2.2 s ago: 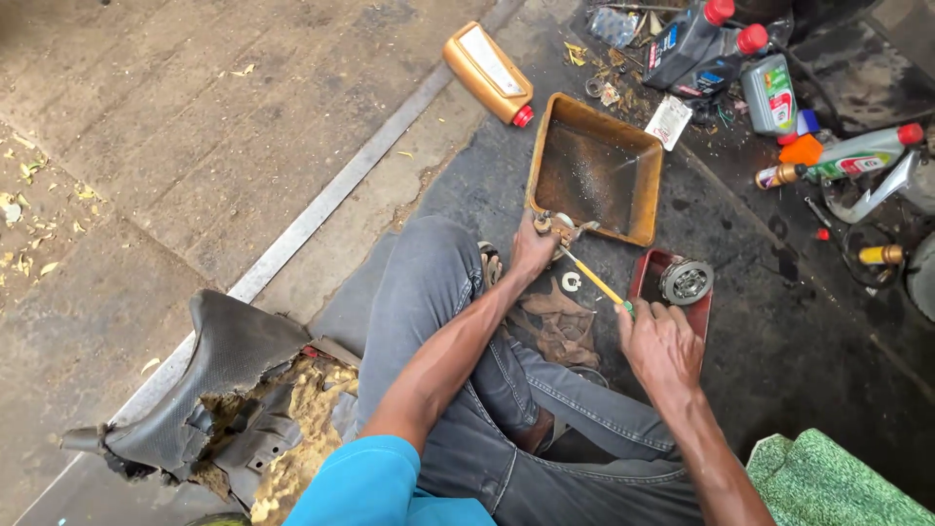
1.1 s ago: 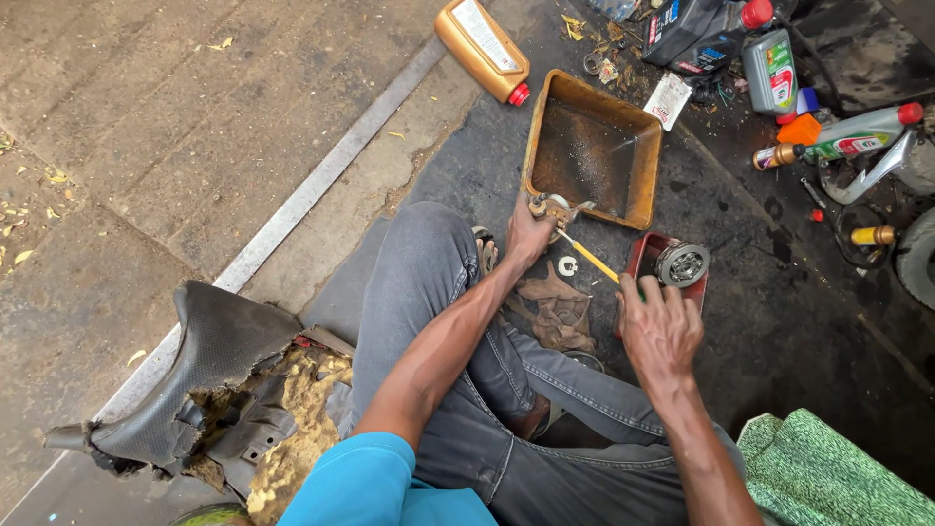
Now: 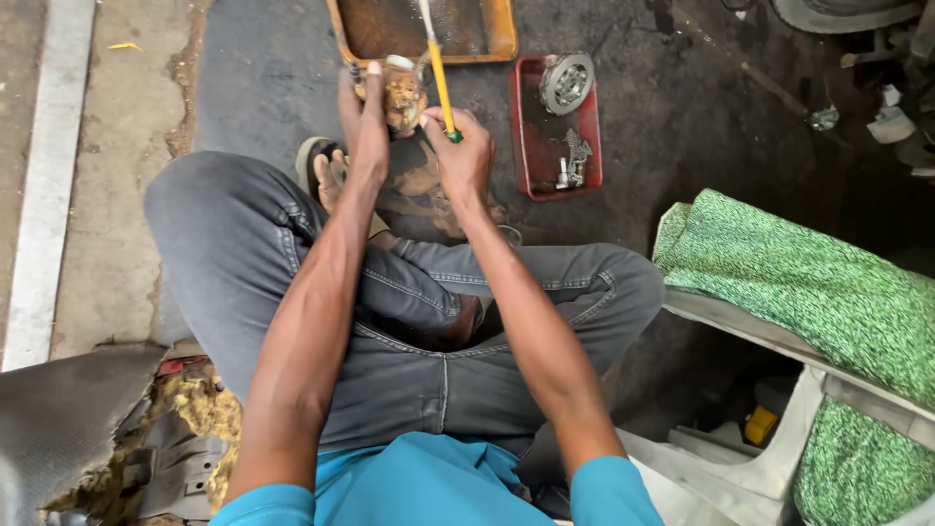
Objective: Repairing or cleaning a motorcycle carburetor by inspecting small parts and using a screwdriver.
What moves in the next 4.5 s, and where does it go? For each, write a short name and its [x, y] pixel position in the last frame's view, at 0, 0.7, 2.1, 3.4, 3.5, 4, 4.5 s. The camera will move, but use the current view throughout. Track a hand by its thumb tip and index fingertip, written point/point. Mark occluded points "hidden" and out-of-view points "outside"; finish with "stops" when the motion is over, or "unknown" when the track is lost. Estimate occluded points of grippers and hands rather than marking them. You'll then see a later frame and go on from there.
yellow and green screwdriver: [440, 76] [439, 67] [431, 99] [428, 109] stops
left hand: [370, 67]/[371, 61] [383, 74]/[369, 72] [383, 89]/[365, 78] [384, 88]/[370, 90] [384, 90]/[370, 91] [384, 87]/[368, 86] [376, 94]/[365, 87]
right hand: [424, 119]/[428, 111] [412, 106]/[415, 105] [406, 112]/[405, 122] [405, 116]/[401, 122] [405, 116]/[400, 122] [407, 114]/[403, 123] [402, 118]/[402, 129]

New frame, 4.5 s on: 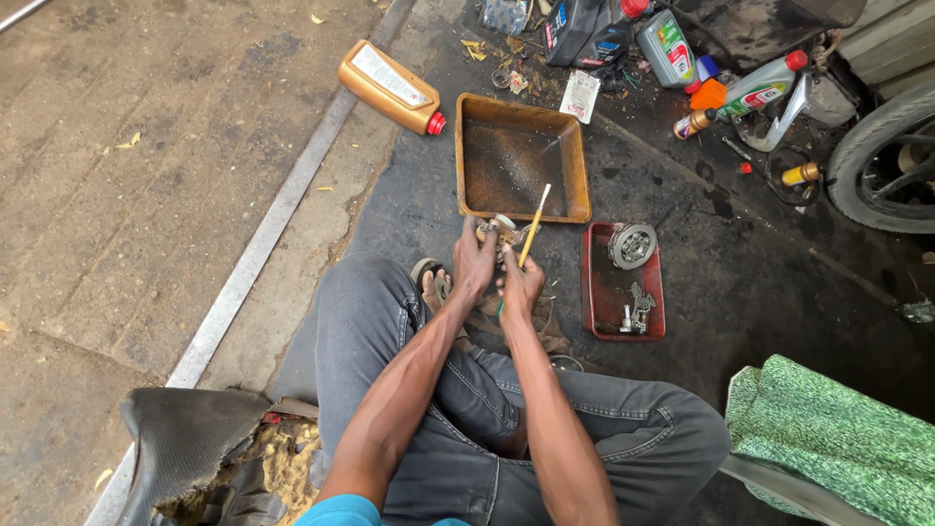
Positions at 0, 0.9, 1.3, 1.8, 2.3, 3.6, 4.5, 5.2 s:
yellow and green screwdriver: [527, 244] [770, 451] [694, 465] [558, 272] [518, 238] [533, 224] [529, 224] [539, 227]
left hand: [493, 228]/[484, 222] [473, 215]/[466, 217] [474, 210]/[469, 215] [479, 213]/[473, 216] [484, 215]/[478, 211] stops
right hand: [508, 248]/[505, 256] [739, 465]/[709, 457] [680, 481]/[651, 472] [539, 278]/[527, 278] [496, 254]/[498, 249] [507, 242]/[508, 239] [504, 241]/[503, 242] [518, 245]/[514, 248]

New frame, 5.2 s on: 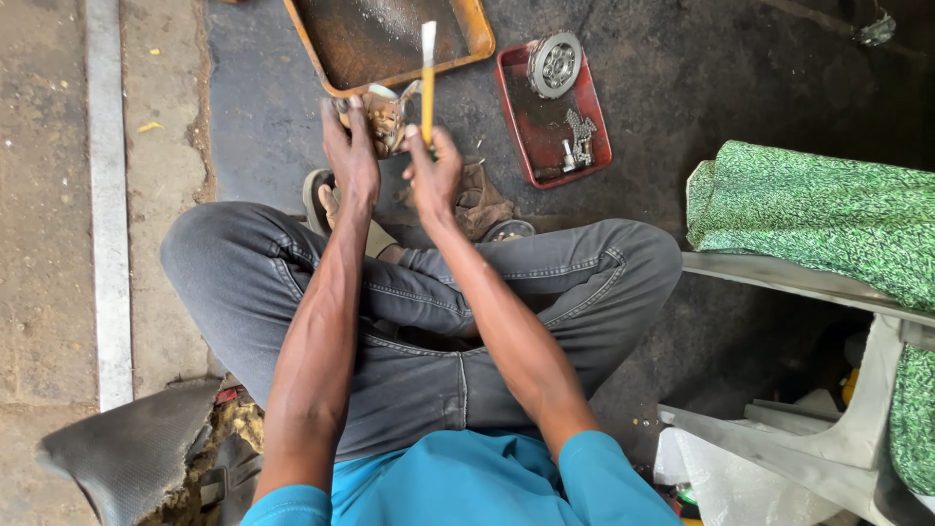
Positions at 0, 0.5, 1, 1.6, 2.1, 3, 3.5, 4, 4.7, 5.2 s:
rusty carburetor body: [384, 120] [415, 129] [417, 140] [418, 151] [410, 151] [431, 144] [429, 152] [422, 153] [324, 85] [376, 95]
yellow and green screwdriver: [427, 99] [438, 111] [448, 111] [447, 112] [437, 99] [467, 107] [456, 110] [448, 105] [437, 135] [444, 186]
left hand: [351, 100]/[351, 102] [391, 104]/[393, 98] [403, 109]/[406, 94] [387, 104]/[395, 96] [364, 98]/[368, 106] [402, 113]/[382, 135] [404, 118]/[393, 122] [385, 108]/[376, 125] [300, 83]/[307, 88] [395, 102]/[360, 81]
right hand: [410, 131]/[408, 136] [422, 127]/[436, 119] [434, 123]/[438, 120] [432, 136]/[438, 116] [419, 144]/[429, 121] [451, 133]/[462, 113] [448, 134]/[446, 115] [436, 138]/[444, 117] [457, 148]/[451, 145] [471, 127]/[468, 113]

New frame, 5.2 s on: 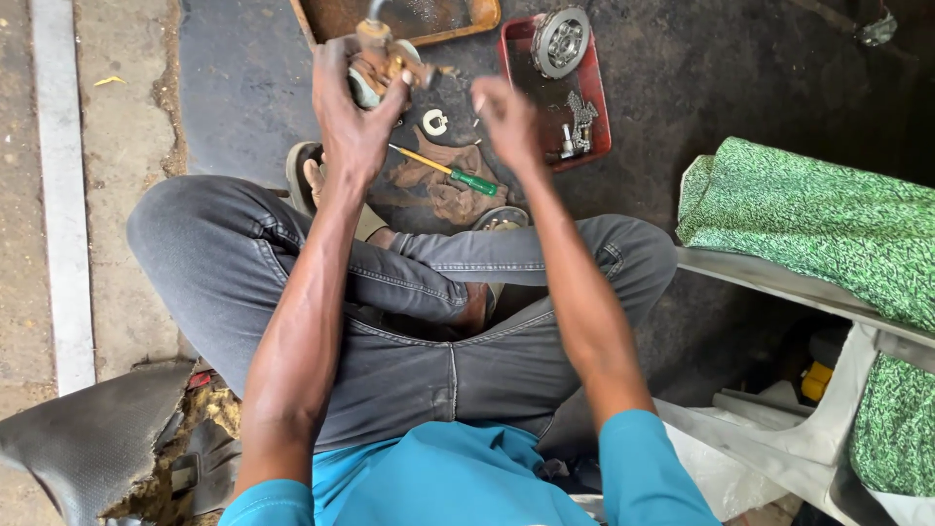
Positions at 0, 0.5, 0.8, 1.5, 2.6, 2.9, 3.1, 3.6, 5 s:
rusty carburetor body: [380, 67] [397, 96] [394, 97] [419, 130] [398, 115] [398, 114] [397, 113] [399, 114] [402, 122]
carburetor top cap with cable elbow: hidden [447, 69] [449, 79] hidden [442, 106] [450, 96] [449, 97] [452, 104] [454, 110]
left hand: [400, 76]/[363, 51] [426, 108]/[385, 57] [421, 99]/[373, 55] [448, 150]/[418, 101] [406, 84]/[392, 71] [405, 79]/[392, 71] [403, 77]/[393, 70] [409, 79]/[398, 74] [419, 98]/[402, 83]
right hand: [477, 104]/[474, 89] [454, 73]/[453, 43] [440, 89]/[452, 69] [451, 151]/[462, 145] [433, 127]/[437, 90] [448, 89]/[455, 83] [444, 99]/[444, 94] [444, 115]/[440, 89] [455, 104]/[461, 93]

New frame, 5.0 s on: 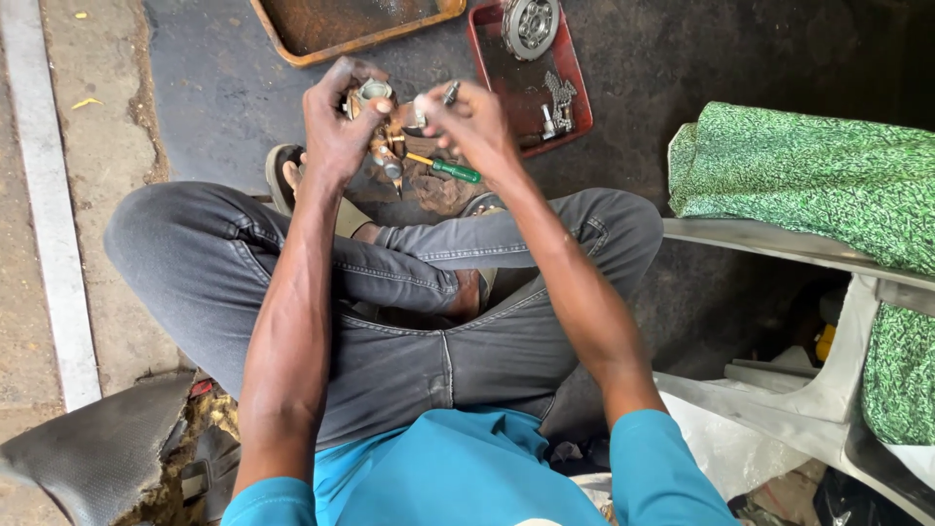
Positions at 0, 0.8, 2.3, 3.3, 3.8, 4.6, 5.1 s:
rusty carburetor body: [378, 120] [377, 121] [384, 126] [364, 128] [352, 148] [314, 131] [303, 114]
metal coil spring: hidden hidden [437, 120] [428, 83] [489, 77] [463, 72] [420, 91]
left hand: [393, 94]/[376, 81] [393, 101]/[377, 82] [394, 94]/[381, 96] [333, 75]/[370, 77] [285, 69]/[374, 104] [237, 57]/[333, 87] [226, 46]/[312, 70]
right hand: [431, 99]/[437, 88] [415, 127]/[413, 93] [437, 124]/[438, 111] [470, 75]/[484, 46] [511, 65]/[502, 31] [464, 45]/[461, 44] [427, 107]/[427, 77]

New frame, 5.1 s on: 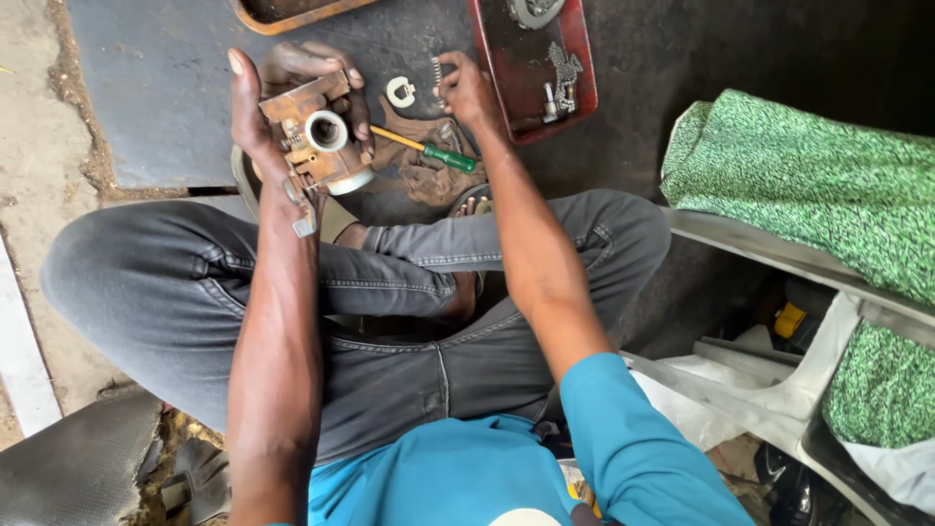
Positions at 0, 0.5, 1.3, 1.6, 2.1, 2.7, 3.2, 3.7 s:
rusty carburetor body: [317, 136] [333, 131] [370, 193] [361, 197] [376, 175] [368, 67] [386, 74] [365, 53]
yellow and green screwdriver: [422, 148] [422, 148] hidden hidden [458, 140] [545, 99] [581, 126] [574, 141]
left hand: [226, 57]/[328, 84] [253, 58]/[343, 79] [293, 108]/[404, 133] [294, 107]/[399, 138] [302, 75]/[402, 114] [295, 29]/[357, 22] [320, 38]/[412, 46] [308, 41]/[389, 32]
right hand: [440, 88]/[441, 53] [445, 90]/[445, 72] [446, 131]/[449, 131] [453, 136]/[452, 131] [475, 145]/[469, 131] [584, 128]/[586, 106] [615, 145]/[611, 120] [611, 158]/[606, 132]

